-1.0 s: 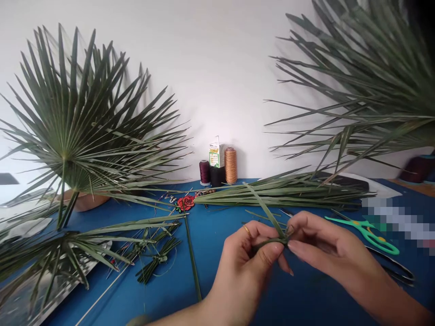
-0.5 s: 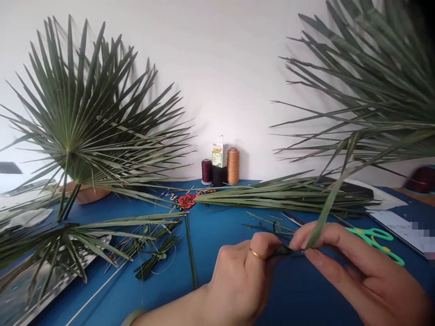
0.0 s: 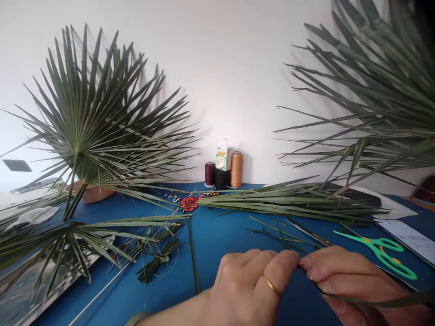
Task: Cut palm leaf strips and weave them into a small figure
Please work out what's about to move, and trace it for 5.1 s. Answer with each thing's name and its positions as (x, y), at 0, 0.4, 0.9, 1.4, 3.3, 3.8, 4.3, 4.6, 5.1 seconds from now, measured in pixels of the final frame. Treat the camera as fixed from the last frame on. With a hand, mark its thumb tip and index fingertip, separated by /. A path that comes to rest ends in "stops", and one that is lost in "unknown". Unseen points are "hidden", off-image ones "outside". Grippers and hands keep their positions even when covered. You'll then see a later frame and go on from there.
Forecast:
small woven palm leaf figure: (300, 265) (306, 277) (311, 279) (308, 276) (290, 247) (288, 247) (291, 250) (289, 246) (290, 250)
left hand: (290, 283)/(300, 260) (303, 289)/(311, 280) (315, 290)/(317, 290) (315, 283)/(306, 274) (295, 248)/(286, 250) (294, 246)/(285, 249) (298, 251)/(288, 254) (295, 249)/(286, 253) (296, 255)/(287, 257)

